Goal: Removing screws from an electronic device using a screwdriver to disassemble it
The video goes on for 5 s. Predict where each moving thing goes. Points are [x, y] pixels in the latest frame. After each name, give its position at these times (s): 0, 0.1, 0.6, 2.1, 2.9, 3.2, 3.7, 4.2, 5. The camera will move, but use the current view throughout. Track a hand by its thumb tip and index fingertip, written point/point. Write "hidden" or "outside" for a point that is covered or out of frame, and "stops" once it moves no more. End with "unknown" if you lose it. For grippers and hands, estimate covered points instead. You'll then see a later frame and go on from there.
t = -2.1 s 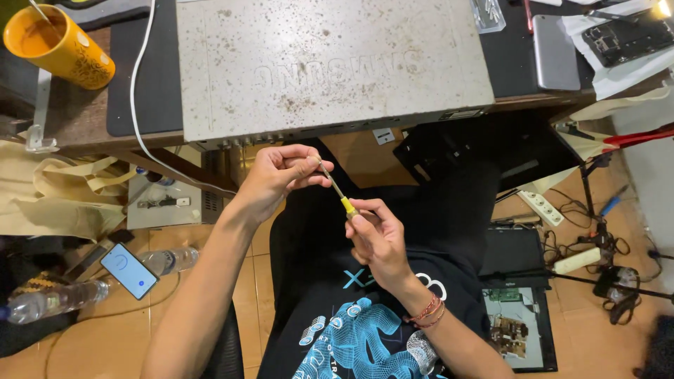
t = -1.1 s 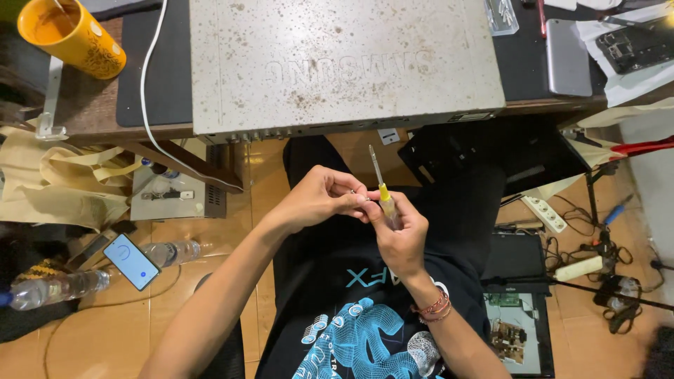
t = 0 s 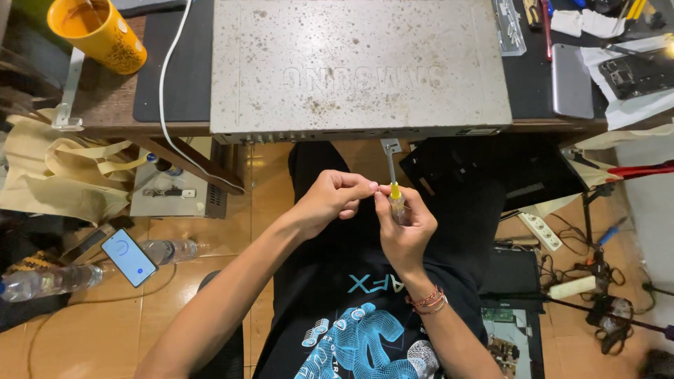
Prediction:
yellow and clear handled screwdriver: [394, 189] [392, 190] [377, 200] [364, 203] [374, 187] stops
small silver screw: hidden hidden [352, 156] [346, 160] [369, 137] stops
left hand: [374, 190]/[381, 193] [376, 189]/[383, 190] [349, 157]/[355, 154] [346, 157]/[347, 155] [369, 138]/[374, 138] [372, 134]/[377, 140] [369, 135]/[361, 153] [370, 134]/[356, 156] [373, 132]/[367, 152]
right hand: [379, 192]/[384, 189] [377, 192]/[381, 188] [375, 209]/[369, 198] [370, 212]/[353, 206] [371, 200]/[365, 183] [372, 200]/[367, 183] [374, 198]/[370, 184] [375, 198]/[368, 184] [378, 193]/[366, 181]

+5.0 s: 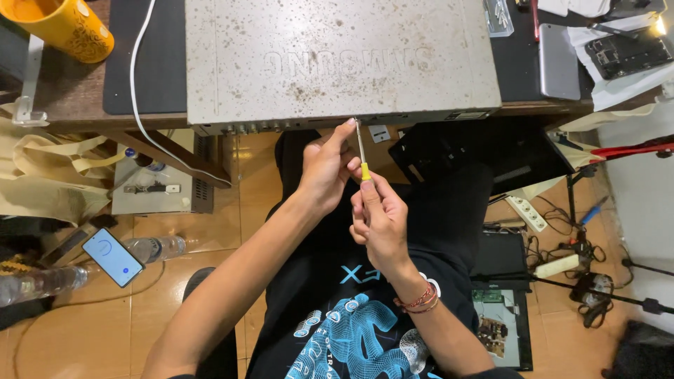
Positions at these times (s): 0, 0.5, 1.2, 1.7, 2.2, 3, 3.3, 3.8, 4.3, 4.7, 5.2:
yellow and clear handled screwdriver: [364, 172] [363, 172] [362, 172] [360, 175] [364, 174] [358, 169] [351, 168] [353, 166] [349, 162] [350, 168] [333, 162]
left hand: [359, 118]/[354, 139] [361, 123]/[369, 121] [356, 120]/[366, 118] [362, 129]/[369, 133] [367, 131]/[372, 140] [359, 123]/[370, 134] [351, 136]/[367, 140] [354, 130]/[366, 132] [356, 127]/[362, 133] [354, 142]/[364, 157] [349, 125]/[360, 148]
right hand: [366, 182]/[354, 170] [365, 182]/[362, 176] [368, 181]/[362, 178] [357, 185]/[352, 188] [368, 181]/[352, 187] [359, 179]/[349, 182] [365, 173]/[334, 177] [366, 171]/[351, 189] [350, 171]/[349, 175] [350, 167]/[343, 177] [328, 168]/[328, 162]

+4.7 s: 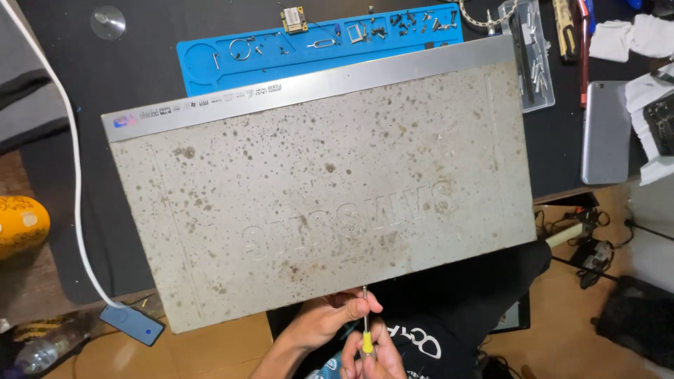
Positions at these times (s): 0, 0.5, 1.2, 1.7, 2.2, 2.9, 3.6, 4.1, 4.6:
yellow and clear handled screwdriver: [368, 342] [348, 341] [383, 357] [384, 368] [378, 370] [376, 371] outside outside [364, 375]
small silver screw: hidden hidden [364, 303] [361, 321] [363, 344] [364, 340] [365, 336] [359, 368] [363, 328]
left hand: [367, 303]/[379, 307] [361, 295]/[375, 305] [372, 298]/[384, 291] [378, 320]/[381, 318] [379, 330]/[389, 316] [380, 331]/[381, 324] [340, 375]/[359, 371] [329, 202]/[371, 183] [353, 131]/[343, 146]
right hand: [368, 357]/[360, 346] [344, 355]/[342, 331] [373, 375]/[390, 373] outside outside outside outside/[377, 378] outside outside

